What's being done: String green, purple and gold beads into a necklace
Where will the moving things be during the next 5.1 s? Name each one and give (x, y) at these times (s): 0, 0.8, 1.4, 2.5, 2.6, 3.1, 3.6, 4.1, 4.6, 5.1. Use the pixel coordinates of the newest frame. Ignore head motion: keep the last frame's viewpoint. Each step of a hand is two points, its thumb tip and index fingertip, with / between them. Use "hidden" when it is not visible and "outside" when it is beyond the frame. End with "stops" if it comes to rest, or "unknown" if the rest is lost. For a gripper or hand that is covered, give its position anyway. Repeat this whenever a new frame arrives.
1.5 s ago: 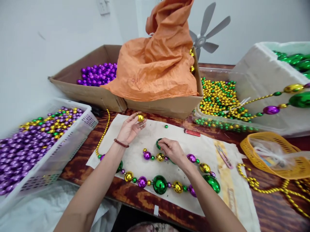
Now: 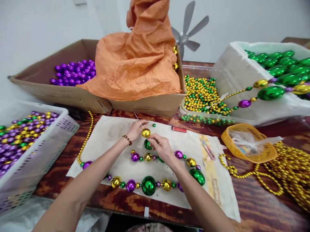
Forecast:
long beading needle: (140, 123) (138, 128) (135, 129) (135, 121) (138, 122) (136, 124) stops
large gold bead: (146, 133) (145, 135) (142, 136) (137, 136) stops
small green bead: (154, 125) (128, 118) (126, 120) (137, 130) stops
left hand: (150, 127)/(148, 124) (128, 117)/(127, 117) (125, 118)/(126, 117) (138, 125)/(140, 126) (140, 126)/(141, 127) (139, 127)/(140, 127) stops
right hand: (149, 139)/(148, 143) (148, 141)/(148, 145) (146, 142)/(146, 146) (144, 130)/(144, 131) (143, 124)/(143, 128) (143, 133)/(142, 136) (143, 145)/(139, 147) (148, 138)/(145, 138) (144, 140)/(142, 141) (143, 140)/(142, 141)

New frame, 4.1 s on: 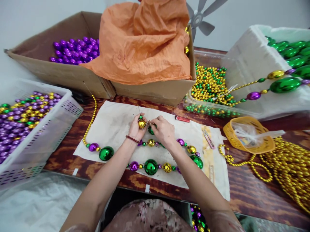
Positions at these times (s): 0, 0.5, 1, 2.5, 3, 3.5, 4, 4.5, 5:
green, purple and gold bead necklace: (151, 162) (151, 162) (151, 162) (151, 161) (151, 162) (150, 162) (145, 162) stops
long beading needle: (140, 113) (139, 113) (139, 112) (149, 104) (167, 105) (152, 113) (152, 116) hidden hidden
large gold bead: (142, 124) (142, 123) (142, 123) (140, 126) (134, 127) (131, 131) (125, 132) (128, 127) (131, 113)
small green bead: (140, 117) (140, 117) (141, 116) hidden hidden (127, 129) (123, 127) (124, 122) (130, 111)
left hand: (141, 114)/(142, 114) (142, 113)/(142, 114) (142, 113)/(142, 114) (146, 116)/(146, 118) (141, 119)/(140, 120) (123, 119)/(124, 119) (120, 123)/(120, 120) (126, 127)/(125, 114) (140, 127)/(141, 112)
right hand: (152, 125)/(149, 125) (148, 126)/(145, 127) (146, 126)/(145, 127) (146, 106)/(147, 109) (170, 100)/(167, 103) (150, 114)/(148, 116) (115, 112)/(116, 118) (114, 94)/(121, 102) (118, 68)/(127, 83)

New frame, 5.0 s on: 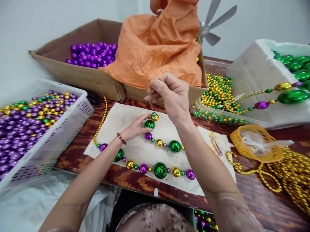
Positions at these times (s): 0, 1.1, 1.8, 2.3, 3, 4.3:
large gold bead: (155, 117) (130, 120) (136, 127) (136, 128) (127, 130) (123, 132)
small green bead: (154, 115) (130, 115) (133, 125) (133, 126) (123, 130) (117, 130)
pink thread snips: (216, 144) (216, 144) (216, 144) (205, 135) (190, 120) (211, 132)
left hand: (152, 130)/(153, 116) (108, 94)/(107, 94) (135, 122)/(135, 122) (133, 124)/(132, 125) (123, 126)/(124, 127) (116, 124)/(119, 126)
right hand: (150, 75)/(153, 88) (128, 98)/(132, 104) (134, 93)/(140, 102) unknown

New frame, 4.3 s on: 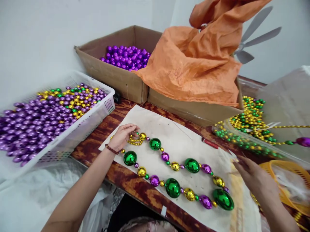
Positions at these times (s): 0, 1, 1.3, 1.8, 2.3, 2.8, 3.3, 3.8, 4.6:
large gold bead: (142, 137) (148, 133) (149, 131) (145, 133) (143, 132) (143, 133) (145, 136) (145, 137) (146, 139)
small green bead: (137, 133) (147, 128) (148, 128) (143, 129) (140, 127) (144, 130) (144, 131) (145, 132) (147, 133)
pink thread snips: (235, 158) (238, 176) stops
left hand: (138, 127)/(138, 129) (145, 128)/(143, 128) (131, 119)/(131, 121) (145, 127)/(143, 129) (140, 123)/(138, 128) (143, 127)/(141, 130) (142, 124)/(142, 128) (143, 126)/(141, 127) (147, 126)/(146, 129)
right hand: (233, 160)/(232, 157) (147, 116)/(146, 121) (147, 115)/(150, 120) (136, 111)/(139, 115) (145, 122)/(144, 126) (141, 123)/(140, 126) (142, 127)/(141, 129) (144, 132)/(141, 134) (144, 131)/(144, 132)

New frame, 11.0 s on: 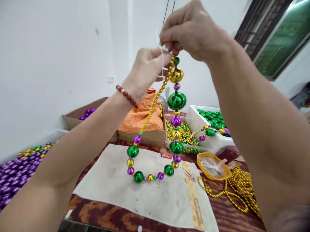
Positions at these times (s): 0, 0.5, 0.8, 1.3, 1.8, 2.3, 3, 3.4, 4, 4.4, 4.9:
green, purple and gold bead necklace: (162, 135) (159, 168) (165, 173) (158, 178) (148, 177) (150, 179) (150, 174) (147, 177) (146, 176) (147, 175) (148, 174)
large gold bead: (176, 75) (165, 115) (159, 139) (144, 154) (133, 160) (132, 174) (127, 177) (125, 179) (124, 176) (123, 174) (123, 168)
small green bead: (177, 61) (167, 111) (163, 132) (147, 144) (137, 153) (138, 167) hidden hidden hidden (128, 170) (127, 164)
left hand: (173, 56)/(176, 64) (165, 106)/(163, 104) (165, 128)/(161, 126) (152, 144)/(148, 146) (139, 149)/(136, 151) (142, 162)/(139, 164) (135, 167)/(134, 169) (133, 169)/(131, 171) (131, 165)/(129, 167) (133, 162)/(130, 163) (132, 157)/(128, 158)
right hand: (163, 39)/(161, 45) (155, 98)/(161, 102) (155, 121)/(160, 127) (146, 139)/(147, 141) (144, 161)/(141, 164) (140, 167)/(137, 168) (137, 175)/(135, 178) (131, 155)/(130, 158) (134, 162)/(133, 165) (136, 162)/(136, 165) (138, 157)/(137, 160)

